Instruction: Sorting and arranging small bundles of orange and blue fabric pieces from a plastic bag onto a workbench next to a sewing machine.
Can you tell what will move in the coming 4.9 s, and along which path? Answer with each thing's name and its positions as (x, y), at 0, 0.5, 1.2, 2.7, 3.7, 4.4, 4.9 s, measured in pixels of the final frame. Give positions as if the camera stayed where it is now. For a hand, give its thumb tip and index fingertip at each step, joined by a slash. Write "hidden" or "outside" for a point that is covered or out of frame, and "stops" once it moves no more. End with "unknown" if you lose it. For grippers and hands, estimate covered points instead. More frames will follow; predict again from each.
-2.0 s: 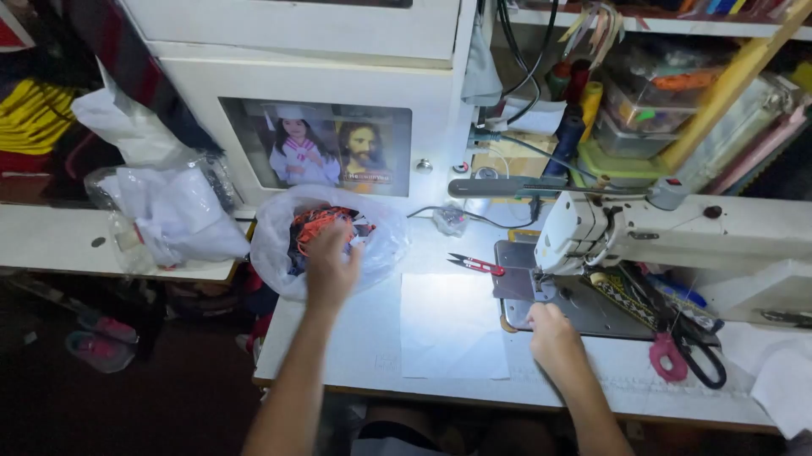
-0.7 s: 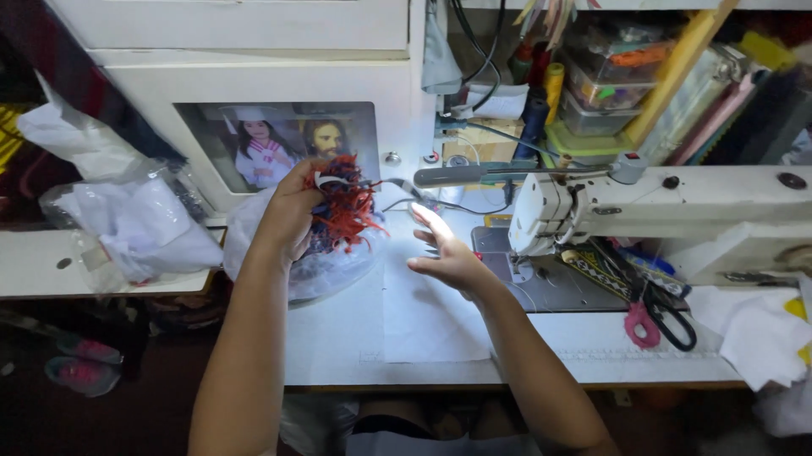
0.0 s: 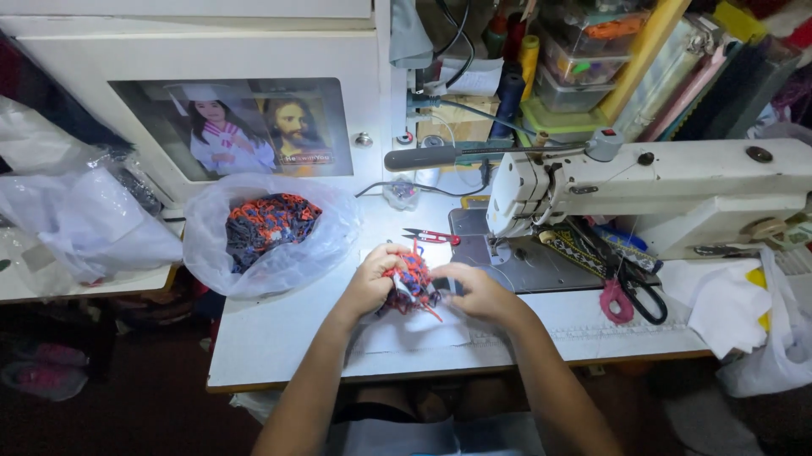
left hand: (393, 280)/(409, 273) (398, 305)/(413, 270) (397, 285)/(395, 244) (384, 271)/(394, 262) (403, 283)/(395, 254) (395, 294)/(401, 279) (298, 213)/(311, 206)
right hand: (446, 300)/(429, 277) (431, 297)/(416, 269) (422, 278)/(421, 253) (425, 268)/(422, 255) (418, 260)/(420, 245) (419, 289)/(409, 278) (392, 314)/(386, 285)

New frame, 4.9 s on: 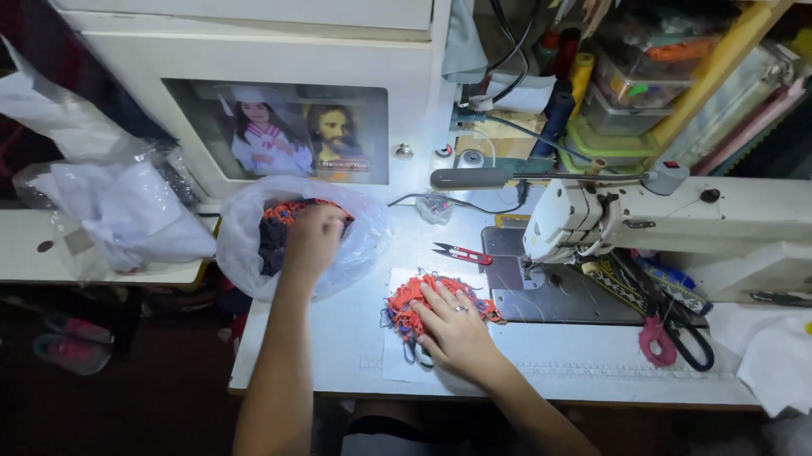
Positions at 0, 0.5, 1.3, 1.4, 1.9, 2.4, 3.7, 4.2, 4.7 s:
small tuft of orange fabric scraps: (325, 218) (325, 220) (392, 232) (429, 268) (444, 337) (437, 342) hidden hidden hidden
left hand: (331, 222)/(344, 215) (345, 213)/(335, 214) (381, 227)/(379, 225) (418, 263)/(415, 262) (426, 339)/(424, 327) (424, 349)/(430, 333) (409, 349)/(419, 339) (394, 305)/(382, 278) (386, 292)/(389, 274)
right hand: (418, 335)/(413, 303) (421, 323)/(414, 297) (444, 319)/(449, 274) (455, 319)/(462, 273) (471, 345)/(463, 337) (437, 360)/(438, 337) (434, 348)/(429, 334) (437, 345)/(436, 307) (438, 329)/(439, 292)

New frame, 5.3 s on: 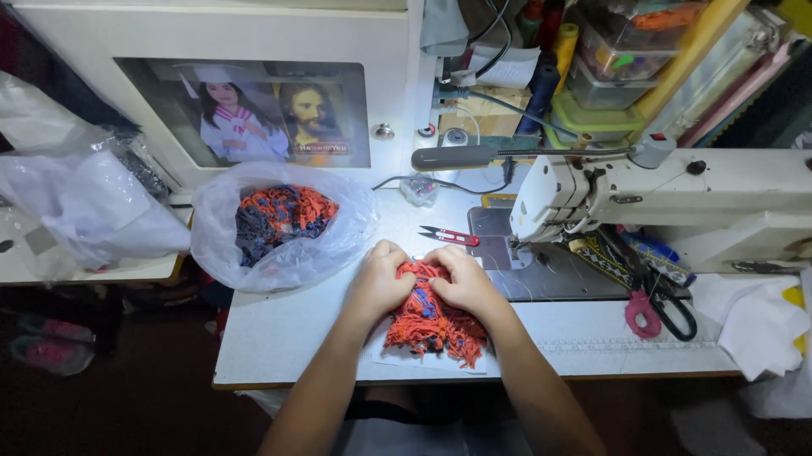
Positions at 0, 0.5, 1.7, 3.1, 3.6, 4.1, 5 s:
bundle of orange and blue fabric scraps: (429, 310) (433, 314) (425, 306) (439, 285) (421, 293) (432, 287) (437, 291)
left hand: (409, 276)/(410, 270) (409, 275)/(414, 272) (376, 245)/(380, 236) (370, 223)/(366, 202) (405, 254)/(397, 251) (382, 241)/(391, 220) (408, 284)/(400, 257)
right hand: (435, 283)/(423, 263) (443, 279)/(439, 259) (406, 306)/(400, 276) (283, 202)/(278, 203) (299, 218)/(278, 190) (484, 283)/(469, 257) (479, 290)/(471, 279)

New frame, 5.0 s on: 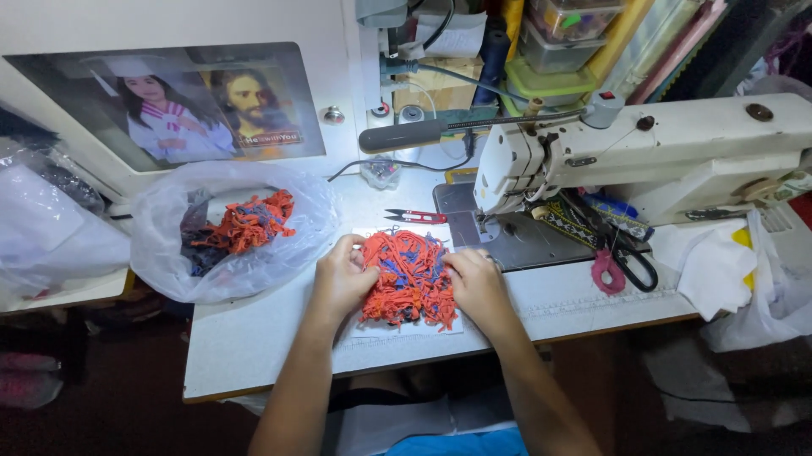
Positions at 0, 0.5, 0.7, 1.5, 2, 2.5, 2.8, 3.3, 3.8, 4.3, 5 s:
left hand: (377, 274)/(366, 247) (371, 288)/(381, 260) (383, 273)/(378, 255) (380, 274)/(386, 263) (415, 253)/(414, 232) (411, 252)/(421, 246) (410, 249)/(420, 246) (387, 256)/(371, 247) (379, 247)/(386, 235) (409, 281)/(393, 231) (384, 246)/(385, 234)
right hand: (450, 271)/(441, 260) (418, 271)/(407, 247) (403, 280)/(400, 247) (428, 245)/(420, 238) (434, 247)/(430, 231) (438, 239)/(442, 239) (444, 247)/(436, 224) (407, 247)/(405, 237) (408, 246)/(407, 244) (412, 244)/(410, 241) (407, 270)/(397, 260)

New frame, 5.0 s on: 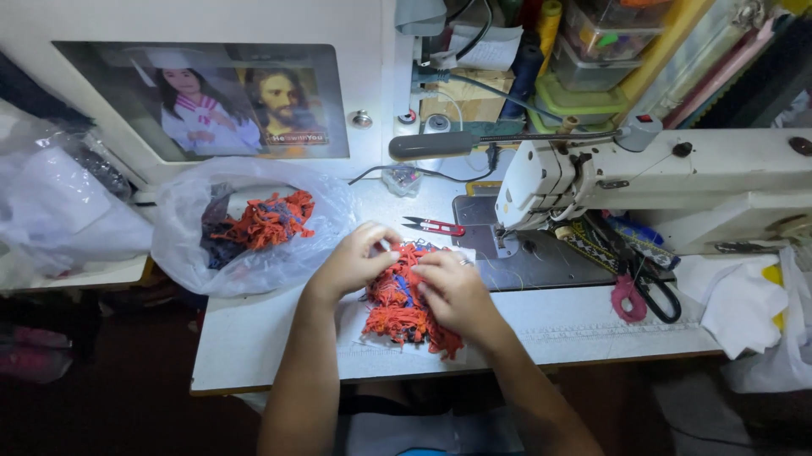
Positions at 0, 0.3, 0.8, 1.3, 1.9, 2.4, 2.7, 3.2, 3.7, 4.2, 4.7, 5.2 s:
left hand: (399, 258)/(402, 246) (387, 307)/(387, 293) (364, 301)/(347, 263) (357, 301)/(348, 269) (394, 287)/(395, 284) (377, 299)/(388, 290) (342, 287)/(356, 273) (383, 307)/(371, 278) (396, 307)/(397, 275) (387, 341)/(382, 339) (394, 344)/(404, 317) (388, 358)/(389, 321)
right hand: (421, 284)/(412, 273) (402, 295)/(402, 289) (389, 294)/(387, 275) (400, 282)/(399, 278) (444, 291)/(437, 285) (443, 295)/(429, 281) (403, 323)/(398, 287) (417, 323)/(399, 293) (440, 324)/(431, 298) (412, 331)/(419, 335) (419, 341)/(414, 334) (434, 344)/(418, 323)

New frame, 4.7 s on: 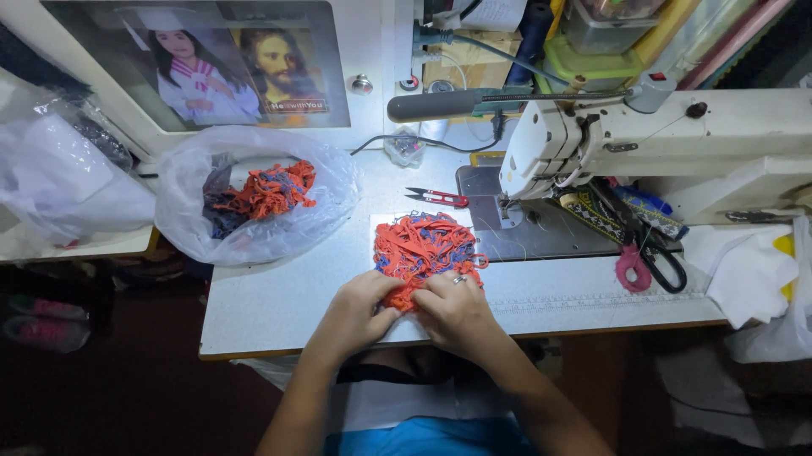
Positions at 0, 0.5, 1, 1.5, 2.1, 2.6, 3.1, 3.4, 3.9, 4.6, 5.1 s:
left hand: (396, 310)/(405, 284) (391, 324)/(391, 288) (452, 306)/(438, 260) (471, 318)/(450, 253) (460, 277)/(454, 240) (461, 263)/(454, 229) (452, 263)/(448, 228) (454, 263)/(448, 228) (452, 266)/(448, 229) (369, 239)/(368, 212) (353, 227)/(365, 201)
right hand: (421, 307)/(416, 300) (435, 311)/(420, 290) (466, 303)/(467, 293) (489, 275)/(489, 251) (465, 302)/(459, 280) (477, 292)/(481, 253) (486, 288)/(483, 265) (506, 325)/(493, 317) (498, 341)/(500, 341) (405, 210)/(407, 213) (504, 220)/(466, 196)

